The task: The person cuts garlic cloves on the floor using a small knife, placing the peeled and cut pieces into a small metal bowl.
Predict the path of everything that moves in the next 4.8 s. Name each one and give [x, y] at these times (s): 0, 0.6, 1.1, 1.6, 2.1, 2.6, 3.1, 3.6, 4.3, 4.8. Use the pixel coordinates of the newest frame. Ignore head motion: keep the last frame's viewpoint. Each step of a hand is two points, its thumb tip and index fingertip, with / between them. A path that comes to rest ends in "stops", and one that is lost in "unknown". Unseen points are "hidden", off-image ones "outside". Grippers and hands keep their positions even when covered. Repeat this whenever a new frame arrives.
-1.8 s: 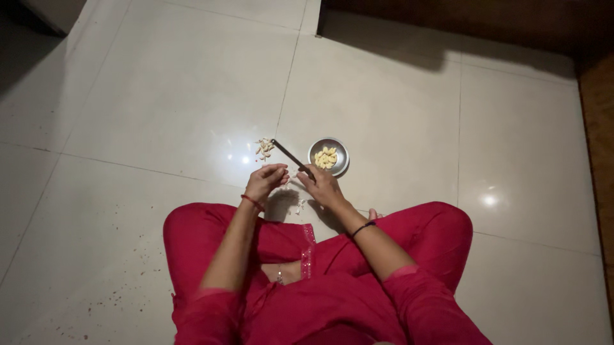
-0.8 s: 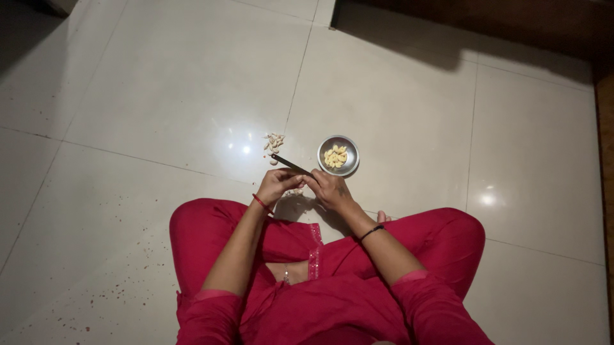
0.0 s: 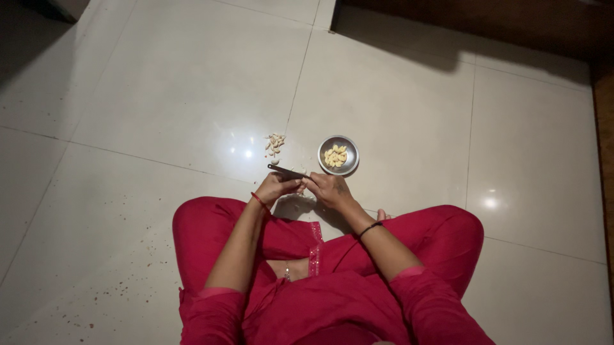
small knife with dark blade: [295, 175] [287, 189] [306, 175] [309, 162] [307, 164] [297, 179] [306, 160] [304, 161] [308, 158] [309, 162]
left hand: [298, 182]/[302, 178] [289, 169]/[291, 165] [293, 174]/[296, 169] [300, 173]/[302, 177] stops
right hand: [305, 181]/[311, 183] [300, 191]/[304, 186] [307, 180]/[304, 168] [306, 175]/[307, 172] [306, 176]/[307, 173] [312, 180]/[308, 172] [307, 175]/[310, 174] [306, 176]/[308, 175] [304, 172]/[306, 170] [304, 173]/[304, 171]

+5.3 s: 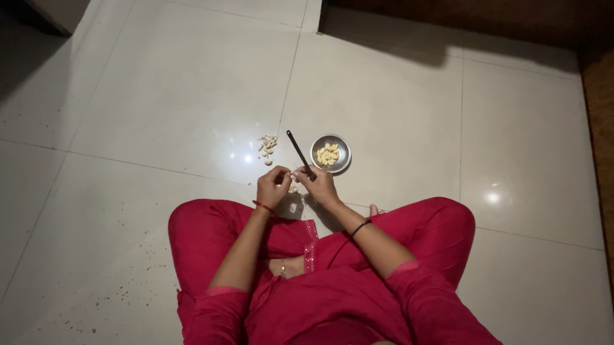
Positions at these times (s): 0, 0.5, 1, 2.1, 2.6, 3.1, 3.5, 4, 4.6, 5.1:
small knife with dark blade: [303, 160] [307, 154] [309, 151] [337, 141] [392, 165] outside outside outside [456, 342] outside
garlic clove: [293, 174] [294, 172] [292, 173] [330, 150] hidden hidden hidden hidden hidden hidden
garlic clove: [269, 163] [269, 163] [269, 163] [269, 163] [266, 162] [268, 166] [269, 168] [271, 172] [280, 167] [285, 166]
left hand: [288, 173]/[288, 172] [288, 173]/[291, 173] [287, 173]/[289, 172] [270, 170]/[267, 171] [268, 169]/[270, 170] [272, 175]/[274, 172] [273, 175]/[274, 174] [274, 175]/[274, 170] [281, 162]/[283, 155] [283, 163]/[287, 157]
right hand: [297, 174]/[298, 171] [299, 172]/[295, 169] [299, 174]/[294, 168] [330, 153]/[329, 148] [392, 181]/[364, 211] outside outside outside outside outside

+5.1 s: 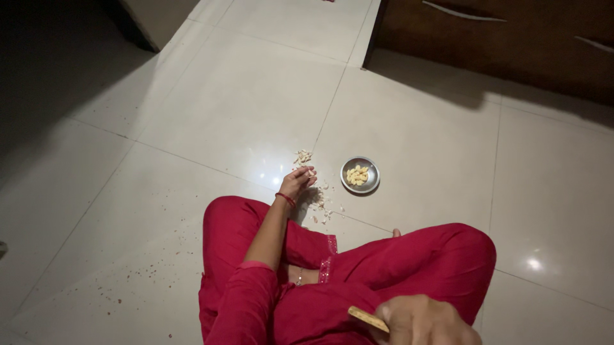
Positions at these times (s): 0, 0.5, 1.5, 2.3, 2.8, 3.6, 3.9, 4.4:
small knife with dark blade: [422, 337] [419, 331] [322, 179] [317, 165] [318, 166] [316, 168] stops
right hand: [446, 340]/outside [436, 341]/outside [320, 190]/[326, 186] [319, 175]/[326, 180] [321, 178]/[328, 182] stops

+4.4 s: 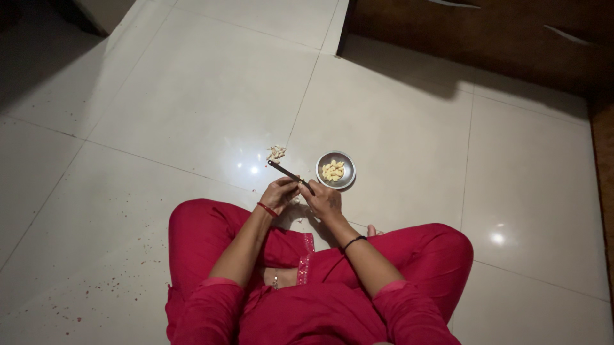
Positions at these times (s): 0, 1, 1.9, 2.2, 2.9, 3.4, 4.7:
small knife with dark blade: [295, 177] [304, 170] [300, 175] [305, 171] [305, 169] [302, 172] [307, 167]

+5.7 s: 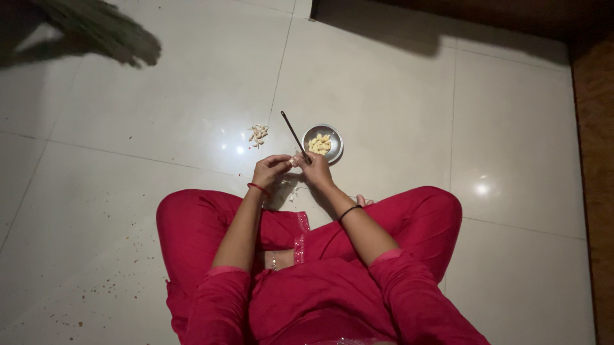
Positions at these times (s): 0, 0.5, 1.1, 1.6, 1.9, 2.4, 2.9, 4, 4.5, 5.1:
small knife with dark blade: [298, 142] [301, 147] [314, 148] [316, 149] [319, 146] [308, 149] stops
garlic clove: [293, 161] [298, 164] [307, 165] [304, 165] [295, 164] [298, 161] stops
left hand: [287, 163]/[288, 158] [295, 164]/[294, 161] [302, 165]/[306, 158] [298, 167]/[304, 160] [293, 166]/[299, 158] [294, 163]/[300, 154] [295, 168]/[298, 152] [298, 170]/[299, 157] stops
right hand: [295, 158]/[294, 159] [298, 160]/[300, 160] [307, 163]/[311, 161] [311, 161]/[313, 159] [314, 159]/[315, 159] [308, 166]/[306, 164] [306, 160]/[306, 158] [304, 162]/[307, 166] stops

